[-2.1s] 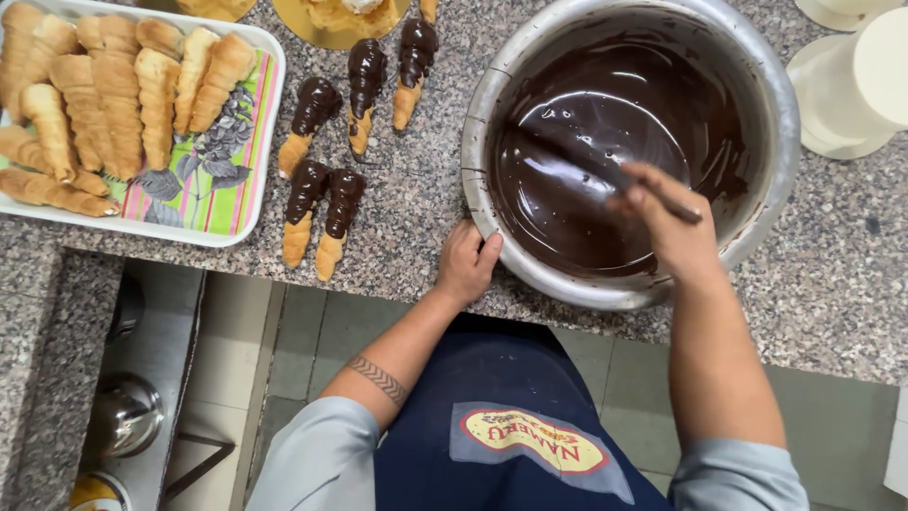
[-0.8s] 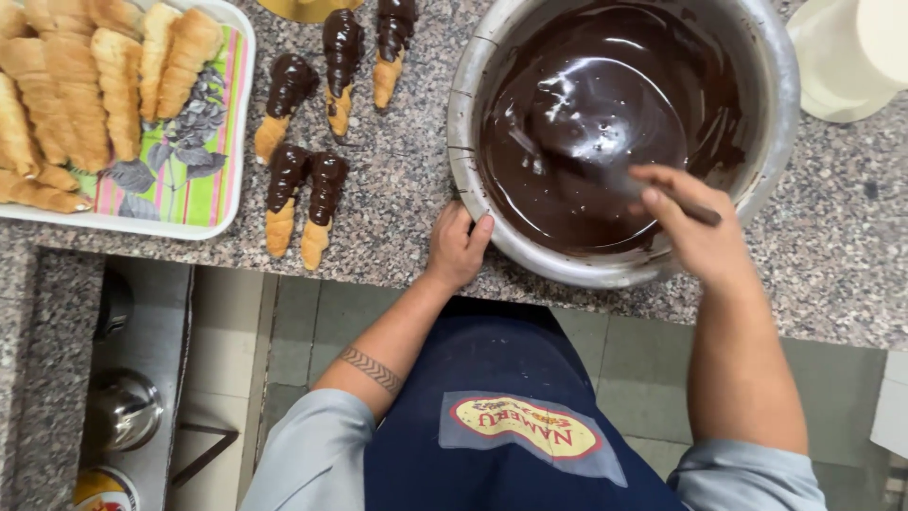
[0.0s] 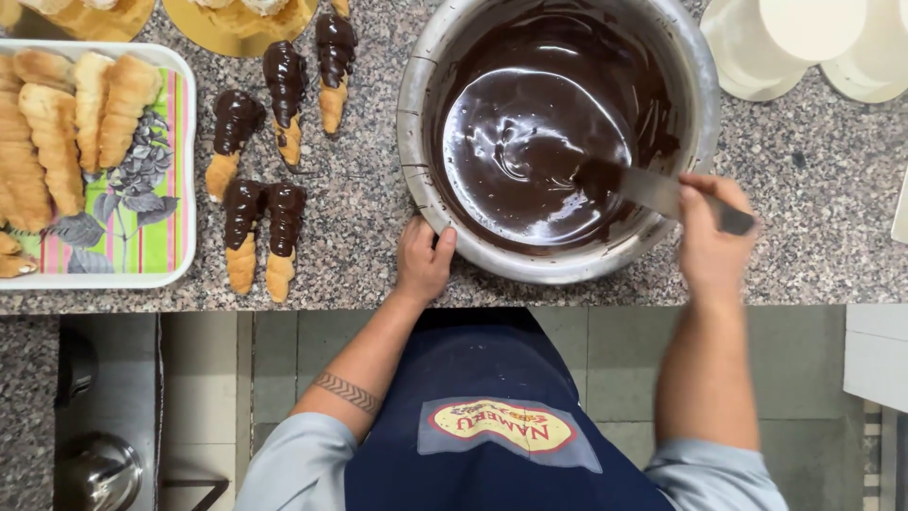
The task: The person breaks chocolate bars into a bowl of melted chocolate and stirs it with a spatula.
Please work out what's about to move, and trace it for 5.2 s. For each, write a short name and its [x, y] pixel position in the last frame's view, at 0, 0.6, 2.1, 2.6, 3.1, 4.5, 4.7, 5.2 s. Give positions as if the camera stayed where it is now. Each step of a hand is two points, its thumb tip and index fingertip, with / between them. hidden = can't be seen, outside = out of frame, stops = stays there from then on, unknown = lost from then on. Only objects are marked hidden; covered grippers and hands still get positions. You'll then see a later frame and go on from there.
long metal spatula: [655, 193] [597, 203] [623, 205] [646, 180] [604, 202] [608, 158] [663, 136] [616, 156]
left hand: [451, 231]/[447, 219] [450, 231]/[447, 217] [448, 229]/[445, 214] [450, 229]/[447, 216] [448, 226]/[446, 213] [448, 198]/[446, 187] [447, 196]/[444, 184] [449, 191]/[448, 177]
right hand: [687, 189]/[686, 175] [630, 201]/[623, 190] [663, 201]/[655, 190] [682, 175]/[674, 167] [628, 194]/[622, 186] [643, 152]/[635, 145] [688, 130]/[677, 118] [649, 151]/[641, 142]

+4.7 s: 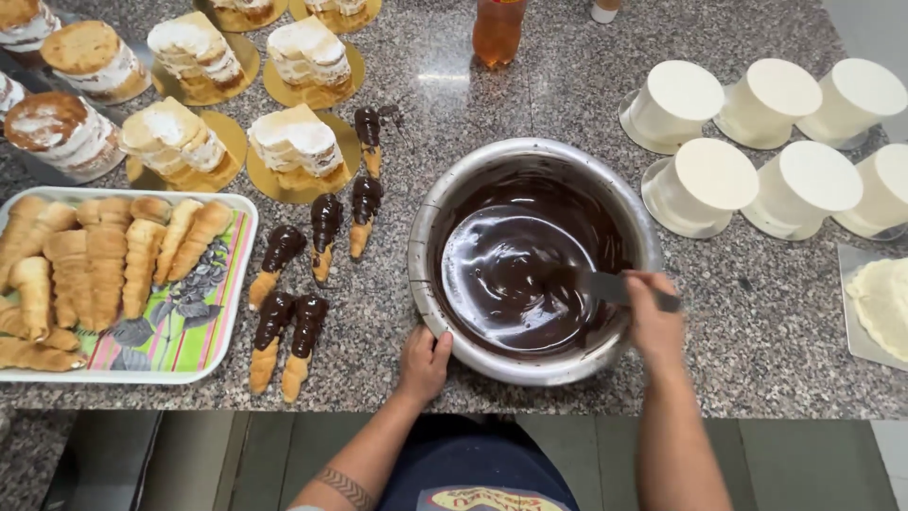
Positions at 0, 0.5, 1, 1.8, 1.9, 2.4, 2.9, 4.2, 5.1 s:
long metal spatula: [610, 288] [579, 304] [626, 295] [610, 288] [581, 304] [621, 307] [594, 286] [608, 316] [590, 306]
right hand: [625, 282]/[618, 276] [601, 298]/[596, 294] [646, 284]/[638, 278] [632, 284]/[627, 281] [609, 298]/[603, 293] [638, 292]/[632, 289] [611, 289]/[605, 286] [630, 306]/[624, 301] [612, 304]/[607, 298]

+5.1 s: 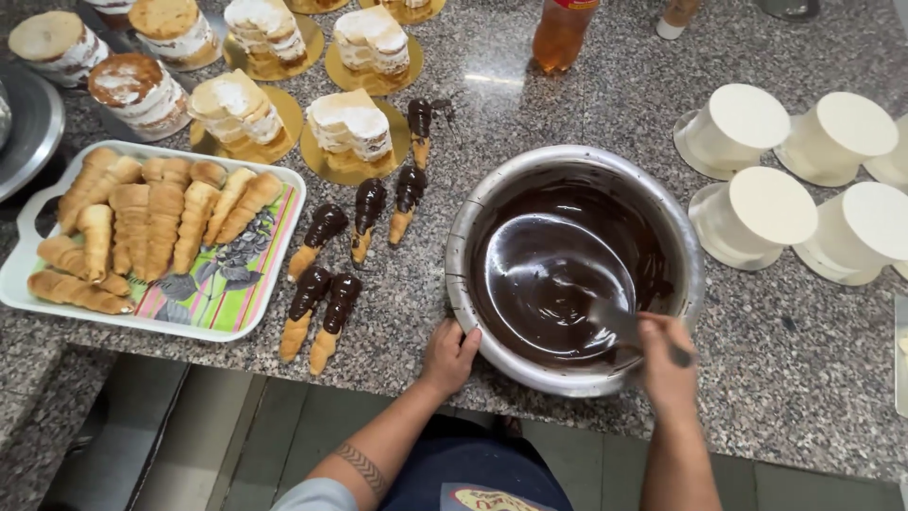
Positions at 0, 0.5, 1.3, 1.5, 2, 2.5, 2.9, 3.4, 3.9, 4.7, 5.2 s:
long metal spatula: [624, 325] [616, 342] [658, 346] [615, 338] [641, 342] [624, 318] [607, 328] [626, 356] [650, 335] [621, 316] [600, 349]
left hand: [476, 333]/[473, 325] [475, 333]/[473, 325] [470, 335]/[469, 328] [469, 337]/[468, 326] [467, 338]/[466, 330] [470, 347]/[468, 338] [469, 350]/[467, 338] [469, 354]/[467, 343] stops
right hand: [648, 325]/[643, 319] [644, 336]/[634, 330] [686, 340]/[677, 334] [635, 340]/[626, 334] [668, 336]/[661, 330] [644, 324]/[642, 316] [625, 333]/[623, 329] [657, 351]/[654, 345] [676, 343]/[673, 337] [645, 328]/[645, 323] [624, 350]/[620, 342]

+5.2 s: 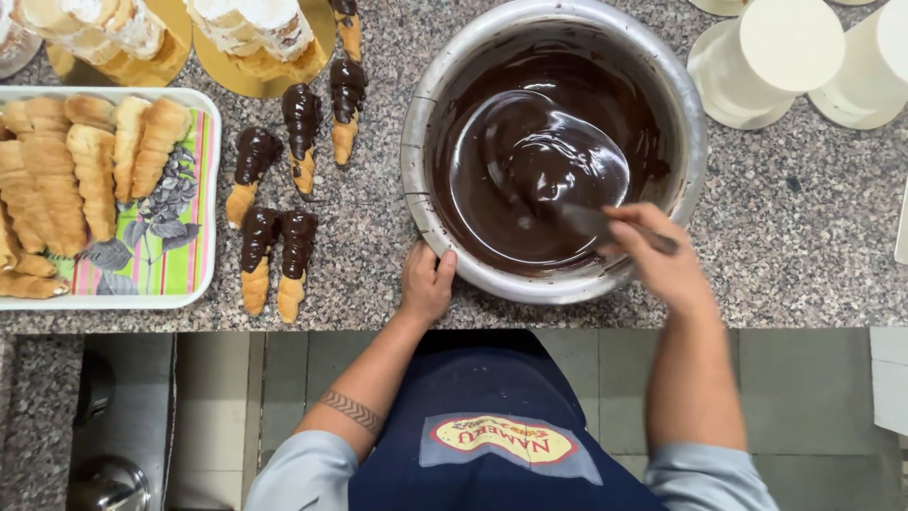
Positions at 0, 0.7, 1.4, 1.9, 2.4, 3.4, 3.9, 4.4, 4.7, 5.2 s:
long metal spatula: [599, 224] [615, 203] [587, 235] [637, 208] [627, 168] [642, 134] [539, 200] [654, 157] [593, 229] [585, 177]
right hand: [627, 225]/[622, 213] [634, 221]/[630, 205] [604, 244]/[591, 228] [643, 222]/[638, 198] [649, 191]/[649, 168] [643, 155]/[650, 131] [568, 218]/[550, 190] [688, 180]/[687, 157] [623, 241]/[611, 223] [602, 211]/[594, 186]

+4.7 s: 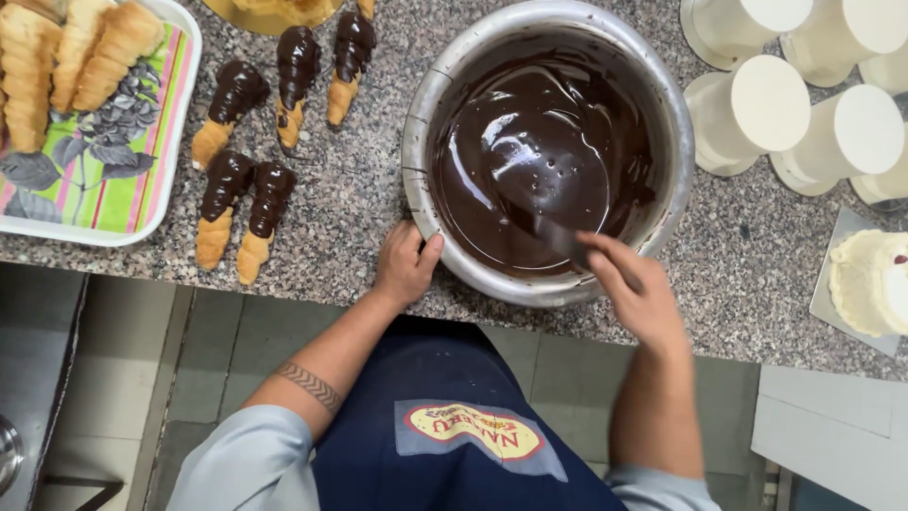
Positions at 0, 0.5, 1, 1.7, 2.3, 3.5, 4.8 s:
long metal spatula: [567, 244] [575, 194] [578, 259] [573, 247] [524, 238] [567, 231] [599, 172]
right hand: [595, 260]/[584, 242] [586, 229]/[583, 205] [588, 258]/[581, 245] [579, 266]/[576, 238] [541, 284]/[523, 253] [569, 275]/[562, 246] [603, 193]/[606, 171]

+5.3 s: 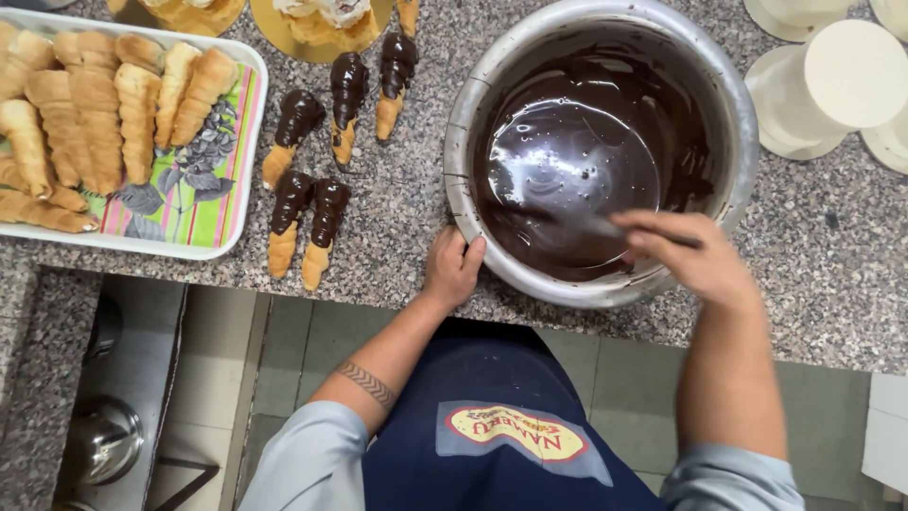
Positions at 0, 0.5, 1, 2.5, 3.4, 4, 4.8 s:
long metal spatula: [603, 227] [578, 178] [593, 220] [697, 292] [778, 227] [813, 250] [765, 290]
right hand: [635, 241]/[620, 221] [611, 198]/[604, 177] [631, 239]/[619, 218] [747, 301]/[732, 281] [814, 246]/[806, 221] [855, 256]/[846, 233] [815, 311]/[795, 281]

